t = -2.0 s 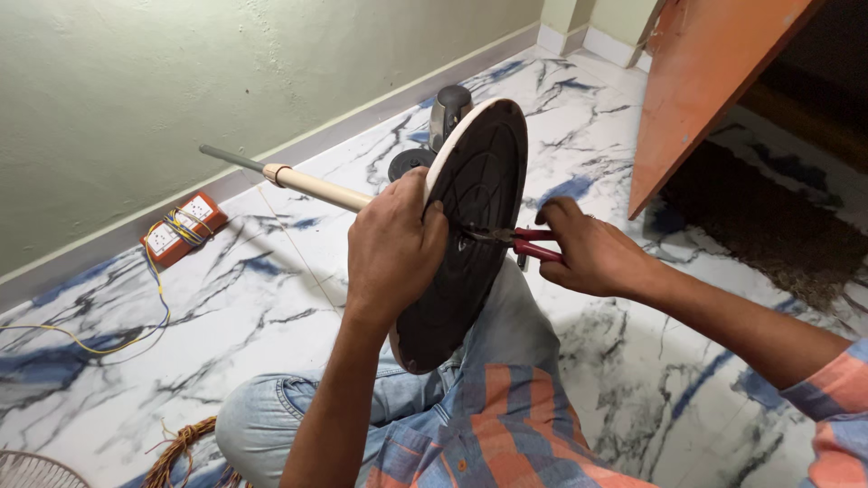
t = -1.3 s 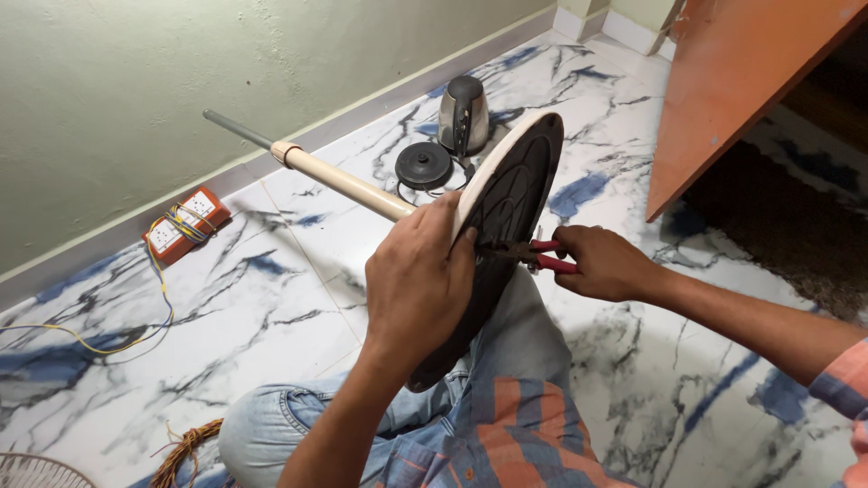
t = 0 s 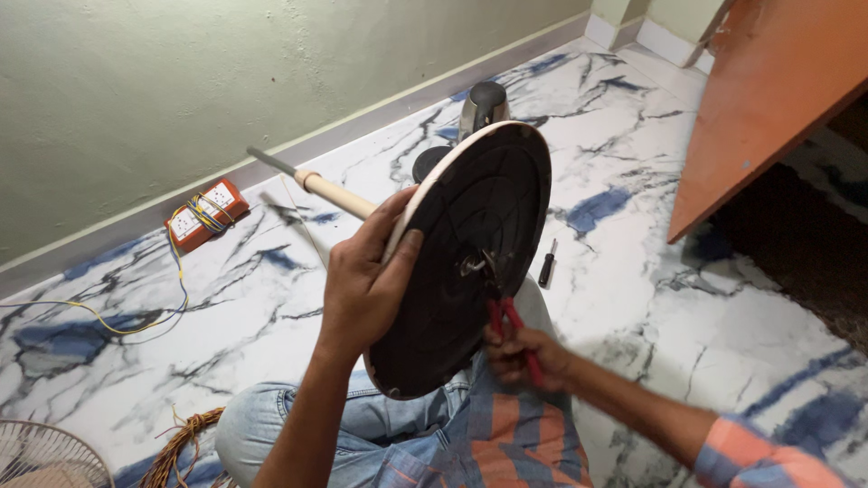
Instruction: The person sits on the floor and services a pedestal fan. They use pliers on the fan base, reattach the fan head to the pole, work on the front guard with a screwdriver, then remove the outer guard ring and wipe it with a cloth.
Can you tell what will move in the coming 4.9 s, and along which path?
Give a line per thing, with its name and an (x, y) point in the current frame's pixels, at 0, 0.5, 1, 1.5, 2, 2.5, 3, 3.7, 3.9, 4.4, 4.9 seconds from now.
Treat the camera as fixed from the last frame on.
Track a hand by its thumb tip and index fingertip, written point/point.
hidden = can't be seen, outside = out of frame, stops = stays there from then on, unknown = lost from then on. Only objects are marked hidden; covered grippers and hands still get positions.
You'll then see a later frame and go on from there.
beige fan stand with round base and pole: (458, 258) (444, 257) (432, 262) (434, 259) (445, 258) (448, 261) (464, 254) (445, 237) (453, 243) (449, 250) (440, 265)
red-handled pliers: (503, 312) (490, 313) (499, 308) (543, 293) (526, 264) (525, 268) (534, 273) (514, 288) (517, 291) (518, 294) (505, 305)
left hand: (414, 234)/(413, 190) (391, 232)/(387, 191) (379, 239)/(373, 197) (383, 231)/(376, 188) (405, 223)/(404, 178) (418, 225)/(416, 177) (450, 229)/(444, 170) (422, 208)/(416, 157) (426, 212)/(423, 165) (422, 222)/(418, 161) (394, 231)/(384, 168)
right hand: (508, 348)/(503, 340) (493, 337)/(492, 327) (519, 351)/(503, 329) (581, 337)/(550, 305) (576, 291)/(537, 271) (568, 280)/(552, 243) (576, 299)/(573, 265) (540, 339)/(546, 298) (543, 341)/(544, 298) (547, 342)/(547, 301) (523, 344)/(525, 293)

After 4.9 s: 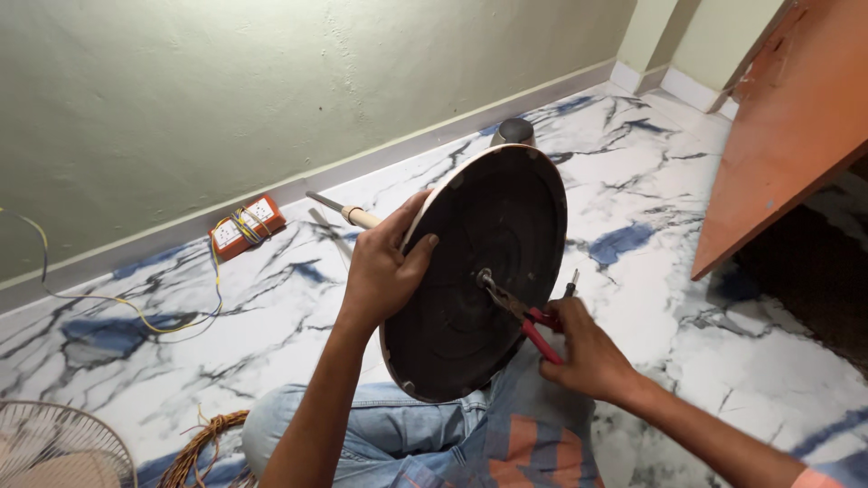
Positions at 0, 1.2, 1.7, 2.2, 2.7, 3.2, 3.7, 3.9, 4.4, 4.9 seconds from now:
beige fan stand with round base and pole: (473, 271) (474, 270) (475, 260) (469, 236) (467, 239) (479, 276) (487, 272) (497, 269) (525, 255) (472, 317)
red-handled pliers: (529, 321) (542, 296) (542, 299) (538, 296) (541, 306) (545, 312) (608, 299) (610, 258) (650, 311) (632, 293)
left hand: (434, 238)/(430, 182) (440, 247)/(433, 191) (446, 259)/(445, 198) (436, 236)/(436, 185) (442, 240)/(442, 194) (450, 264)/(450, 209) (456, 255)/(453, 196) (481, 251)/(476, 185) (465, 218)/(466, 193) (336, 268)/(355, 283)
right hand: (545, 359)/(549, 311) (568, 319)/(584, 285) (583, 316)/(581, 296) (575, 316)/(577, 296) (576, 334)/(583, 315) (561, 339)/(567, 331) (590, 322)/(586, 304) (598, 260)/(584, 249) (632, 296)/(611, 282) (588, 314)/(579, 290)

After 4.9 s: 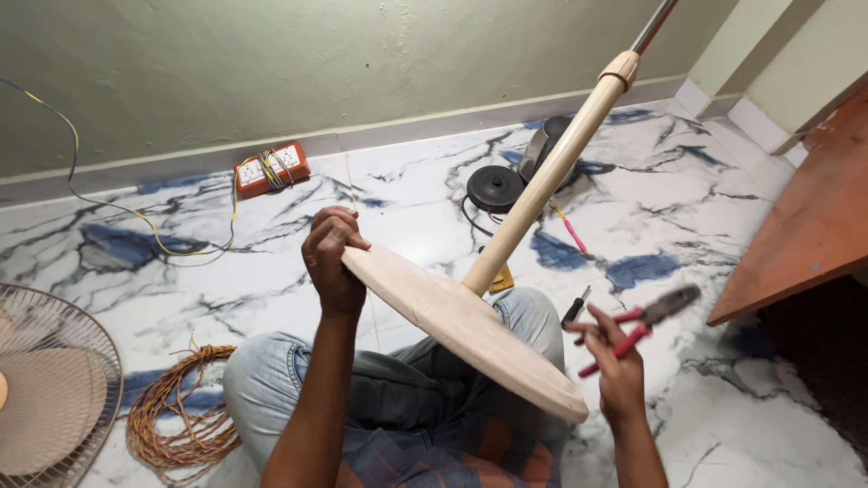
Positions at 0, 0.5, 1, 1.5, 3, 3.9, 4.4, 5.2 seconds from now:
beige fan stand with round base and pole: (468, 312) (429, 317) (384, 304) (374, 228) (360, 230) (364, 243) (366, 247) (359, 239)
red-handled pliers: (640, 325) (545, 220) (505, 216) (432, 155) hidden (416, 274) (401, 297) (408, 269)
left hand: (340, 231)/(357, 251) (308, 241)/(322, 256) (261, 322)/(298, 305) (314, 224)/(303, 226) (390, 137)/(372, 118) (391, 244)/(340, 219) (384, 257)/(400, 255) (366, 232)/(345, 215)
right hand: (589, 336)/(586, 309) (523, 234)/(502, 202) (444, 233)/(449, 212) (389, 181)/(398, 159) (383, 198)/(384, 186) (419, 273)/(416, 281) (408, 324)/(399, 314) (396, 276)/(412, 266)

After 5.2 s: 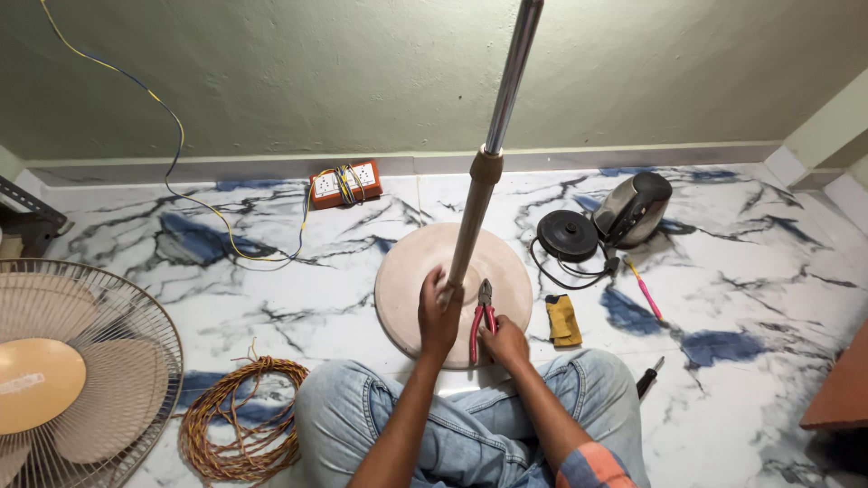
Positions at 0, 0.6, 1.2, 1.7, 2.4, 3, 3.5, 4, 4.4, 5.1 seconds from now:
beige fan stand with round base and pole: (454, 285) (457, 279) (452, 279) (451, 284) (443, 251) (446, 275) (453, 264) (453, 266) (458, 273) (450, 274)
left hand: (463, 279)/(441, 257) (503, 165)/(488, 140) (506, 168)/(486, 141) (508, 162)/(485, 144) (511, 164)/(491, 146) (513, 164)/(495, 143) (512, 163)/(497, 140) (515, 152)/(497, 130) (509, 143)/(507, 139) (509, 154)/(499, 135)
right hand: (473, 321)/(489, 313) (504, 72)/(508, 55) (506, 54)/(511, 52) (473, 102)/(474, 97) (478, 87)/(471, 102) (479, 44)/(494, 28) (489, 83)/(470, 103) outside (521, 2)/(492, 11) (502, 41)/(497, 53)

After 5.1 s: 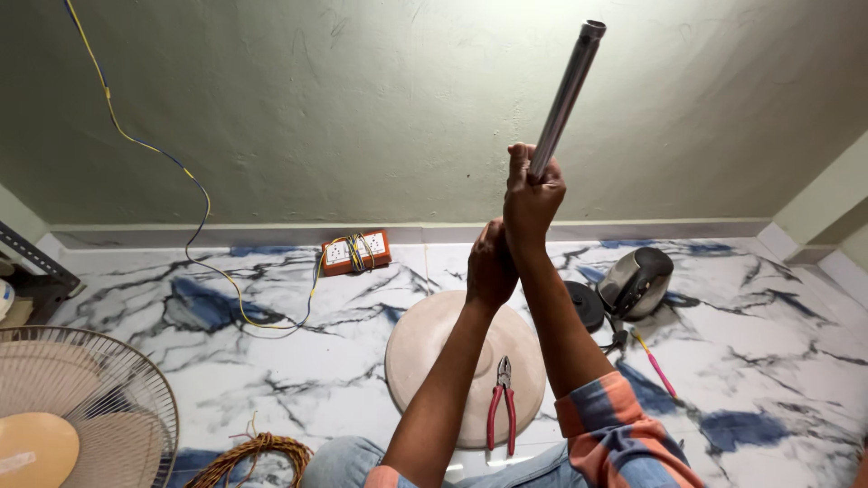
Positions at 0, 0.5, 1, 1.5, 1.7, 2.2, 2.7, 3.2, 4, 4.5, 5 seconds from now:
beige fan stand with round base and pole: (469, 355) (465, 350) (467, 364) (472, 373) (472, 373) (472, 368) (467, 358) (450, 324) stops
red-handled pliers: (502, 400) (502, 400) (502, 400) (502, 400) (502, 400) (502, 400) (502, 400) (502, 400) (502, 400) (480, 356) (495, 385)
left hand: (522, 238)/(513, 220) (514, 230)/(510, 221) (528, 237)/(513, 216) (451, 331)/(449, 322) (473, 383)/(480, 374) (447, 355)/(422, 358) (439, 367)/(401, 401) (425, 333)/(392, 355) (424, 337)/(390, 354) (373, 355)/(385, 358) (227, 466)/(270, 430)
right hand: (518, 143)/(512, 152) (545, 172)/(518, 186) (542, 175)/(515, 180) (543, 348)/(540, 327) (465, 415)/(476, 376) (505, 389)/(542, 372) (500, 377)/(533, 378) (482, 357)/(506, 345) (482, 363)/(505, 351) (474, 397)/(497, 364) (495, 385)/(487, 408)

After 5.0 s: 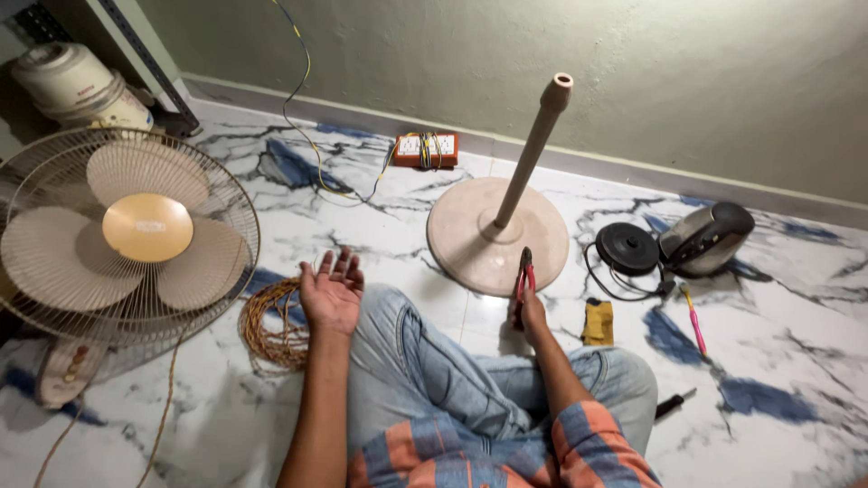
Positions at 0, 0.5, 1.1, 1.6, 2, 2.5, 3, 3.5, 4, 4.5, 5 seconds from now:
red-handled pliers: (525, 279) (540, 261) (459, 272) (417, 291) (386, 273) (395, 276) (395, 276) (395, 276) (395, 276) (396, 272) (438, 293)
fan head with wire guard: (136, 233) (136, 233) (136, 233) (136, 233) (136, 233) (146, 239) (161, 207) (156, 217) (252, 242) (290, 232) (285, 230)
coil of orange twisted cord: (274, 325) (274, 325) (274, 325) (274, 325) (274, 325) (255, 327) (236, 378) (193, 456) stops
left hand: (296, 250)/(331, 239) (228, 335)/(268, 307) (226, 260)/(273, 235) (131, 301)/(156, 286) (109, 341)/(128, 335) (115, 295)/(71, 317) (134, 246)/(101, 261) (162, 272)/(127, 266) (219, 321)/(207, 301) (230, 285)/(187, 266) (271, 311)/(231, 293)
right hand: (525, 273)/(512, 292) (522, 275)/(517, 267) (442, 294)/(448, 298) (406, 313)/(433, 298) (367, 298)/(381, 268) (312, 313)/(310, 303) (271, 355)/(255, 341) (254, 254)/(268, 250) (343, 275)/(356, 268) (400, 296)/(404, 268) (431, 313)/(453, 293)

